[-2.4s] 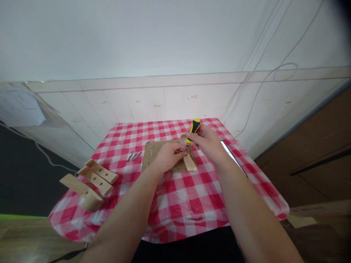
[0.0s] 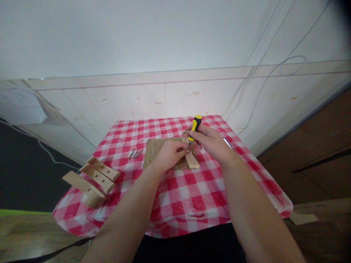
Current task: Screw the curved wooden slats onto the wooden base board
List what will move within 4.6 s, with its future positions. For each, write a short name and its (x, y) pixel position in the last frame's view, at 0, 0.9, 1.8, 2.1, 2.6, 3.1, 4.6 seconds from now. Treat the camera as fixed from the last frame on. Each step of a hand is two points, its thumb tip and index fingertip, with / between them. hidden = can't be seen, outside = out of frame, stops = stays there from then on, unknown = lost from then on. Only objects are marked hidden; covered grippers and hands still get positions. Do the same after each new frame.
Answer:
right hand: (188, 132)/(186, 133) (191, 129)/(188, 136) (185, 135)/(191, 132) (187, 132)/(187, 133) (185, 135)/(193, 134) (188, 132)/(188, 129) (189, 130)/(189, 134)

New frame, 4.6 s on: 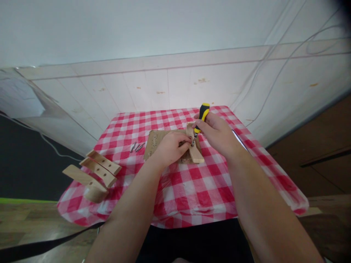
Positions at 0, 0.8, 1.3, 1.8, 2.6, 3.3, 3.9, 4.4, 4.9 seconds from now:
right hand: (195, 120)/(194, 125) (193, 124)/(193, 127) (191, 126)/(197, 130) (191, 124)/(193, 129) (195, 119)/(194, 107) (196, 118)/(192, 105) (197, 118)/(199, 106) (189, 125)/(191, 120) (189, 127)/(194, 122)

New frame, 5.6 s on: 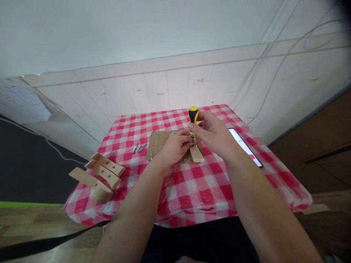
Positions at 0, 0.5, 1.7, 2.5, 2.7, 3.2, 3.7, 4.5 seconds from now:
yellow and black screwdriver: (193, 121) (197, 121) (203, 125) (191, 125) (195, 123) (193, 126) (195, 127) (199, 127)
right hand: (189, 125)/(191, 121) (192, 125)/(194, 125) (196, 119)/(198, 113) (182, 112)/(183, 116) (187, 112)/(189, 114) (188, 118)/(188, 116) (195, 119)/(191, 120) (197, 116)/(211, 122)

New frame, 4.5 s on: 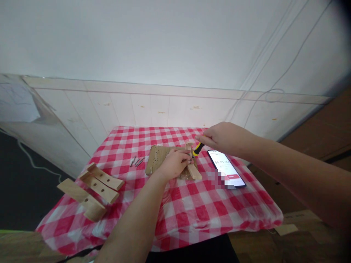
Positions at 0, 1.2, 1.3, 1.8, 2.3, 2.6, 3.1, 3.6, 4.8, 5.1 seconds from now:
right hand: (198, 139)/(208, 144) (200, 142)/(203, 145) (198, 140)/(209, 144) (202, 136)/(209, 144) (203, 137)/(208, 141) (200, 135)/(196, 134) (190, 135)/(193, 139) (191, 138)/(202, 139) (198, 140)/(198, 142) (195, 139)/(195, 137)

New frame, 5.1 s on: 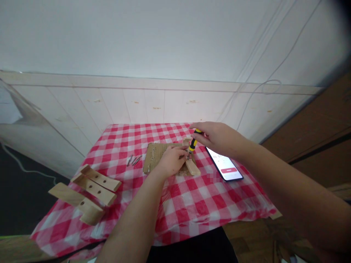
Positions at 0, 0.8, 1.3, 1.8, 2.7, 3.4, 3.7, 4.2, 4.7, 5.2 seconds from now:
yellow and black screwdriver: (194, 142) (195, 143) (192, 143) (192, 143) (193, 143) (190, 141) (190, 140) (190, 140) (186, 139) (189, 140)
right hand: (192, 136)/(192, 134) (196, 137)/(191, 133) (190, 136)/(190, 137) (192, 137)/(188, 133) (196, 139)/(188, 129) (190, 138)/(189, 130) (188, 140)/(186, 132) (188, 140)/(186, 139) (188, 140)/(184, 136) (188, 141)/(186, 142)

